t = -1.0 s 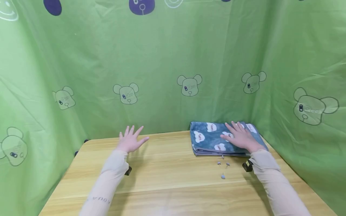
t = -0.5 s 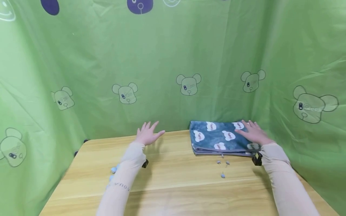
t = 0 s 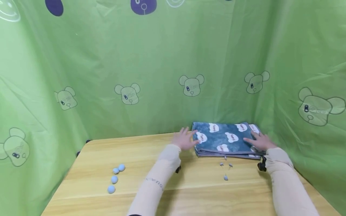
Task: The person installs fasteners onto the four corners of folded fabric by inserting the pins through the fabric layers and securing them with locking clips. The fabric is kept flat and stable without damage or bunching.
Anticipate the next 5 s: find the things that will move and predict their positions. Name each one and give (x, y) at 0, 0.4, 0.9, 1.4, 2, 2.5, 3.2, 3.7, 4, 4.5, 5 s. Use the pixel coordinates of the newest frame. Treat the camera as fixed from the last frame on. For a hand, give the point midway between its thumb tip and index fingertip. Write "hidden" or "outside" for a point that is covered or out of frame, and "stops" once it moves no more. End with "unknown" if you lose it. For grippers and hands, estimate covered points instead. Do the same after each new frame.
folded teal bear-print blanket: (228, 140) (227, 140) (224, 140) (213, 139) (197, 139) (183, 141) (174, 148) (174, 156) (175, 159) stops
left hand: (206, 134) (216, 146) (212, 148) (202, 149) (186, 151) (172, 153) (161, 162) (159, 172) (158, 177) (163, 163) (180, 150)
right hand: (255, 134) (252, 139) (247, 139) (236, 137) (219, 137) (206, 139) (202, 150) (202, 158) (203, 162) (210, 152) (232, 151)

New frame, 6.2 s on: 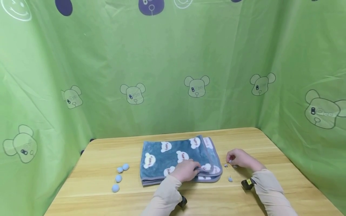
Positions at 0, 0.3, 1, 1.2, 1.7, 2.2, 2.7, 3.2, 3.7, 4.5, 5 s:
small fastener pin with blue head: (230, 161) (230, 157) (201, 154) (198, 153) (192, 151) (193, 149) hidden hidden hidden hidden hidden
left hand: (208, 168) (206, 163) (198, 148) (197, 147) (198, 147) (200, 148) (200, 148) (196, 150) (163, 155) (136, 167) (137, 164)
right hand: (237, 162) (236, 157) (209, 154) (205, 153) (199, 147) stops

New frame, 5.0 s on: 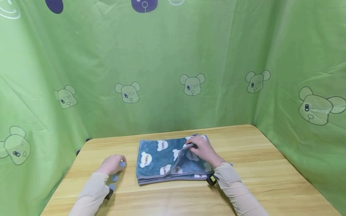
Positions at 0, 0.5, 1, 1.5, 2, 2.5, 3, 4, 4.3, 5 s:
round light-blue locking cap: (123, 164) (133, 149) (156, 137) (172, 139) (180, 141) (181, 142) (182, 142) (184, 142) (184, 141) hidden
left hand: (134, 164) (145, 149) (167, 136) (183, 136) (188, 138) (190, 139) (190, 139) (195, 147) (193, 141) (177, 142)
right hand: (195, 145) (195, 145) (195, 145) (195, 146) (194, 148) (193, 148) (194, 148) (196, 146) (195, 145) (216, 128)

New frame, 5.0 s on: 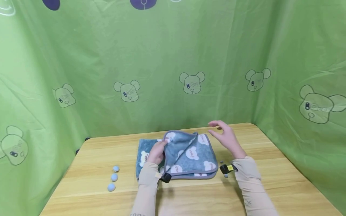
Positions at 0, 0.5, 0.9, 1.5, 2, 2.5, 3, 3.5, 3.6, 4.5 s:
small fastener pin with blue head: (231, 163) (231, 163) (231, 163) (231, 163) (231, 163) (231, 162) (227, 156) (206, 151) (203, 151) (195, 147)
left hand: (177, 141) (172, 146) (168, 139) (204, 155) (213, 169) (214, 168) (210, 156) (202, 146) stops
right hand: (216, 127) (230, 129) (238, 143) (239, 161) (239, 164) (238, 165) (232, 156) (213, 151) (210, 151) (203, 143)

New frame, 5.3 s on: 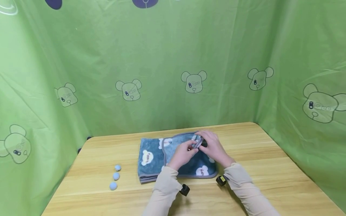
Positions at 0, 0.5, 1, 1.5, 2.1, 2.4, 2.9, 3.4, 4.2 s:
round light-blue locking cap: (118, 167) (118, 167) (118, 167) (119, 167) (119, 166) (120, 166) (124, 153) (147, 138) (183, 137)
left hand: (206, 145) (205, 147) (169, 149) (134, 160) (130, 168) (130, 167) (138, 154) (160, 137) (193, 135)

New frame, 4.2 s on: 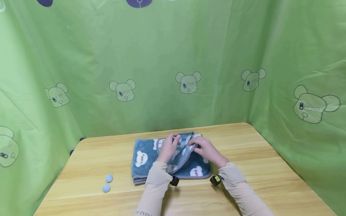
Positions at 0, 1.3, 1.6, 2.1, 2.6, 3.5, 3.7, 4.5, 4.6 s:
round light-blue locking cap: (177, 137) (185, 142) (186, 142) (187, 142) (188, 143) hidden hidden hidden hidden
left hand: (188, 136) (193, 139) (194, 140) (196, 140) (198, 144) (182, 139) (176, 141) (172, 140) (177, 141)
right hand: (198, 146) (197, 147) (198, 147) (199, 146) (200, 146) (208, 130) (211, 128) (226, 136) (225, 142)

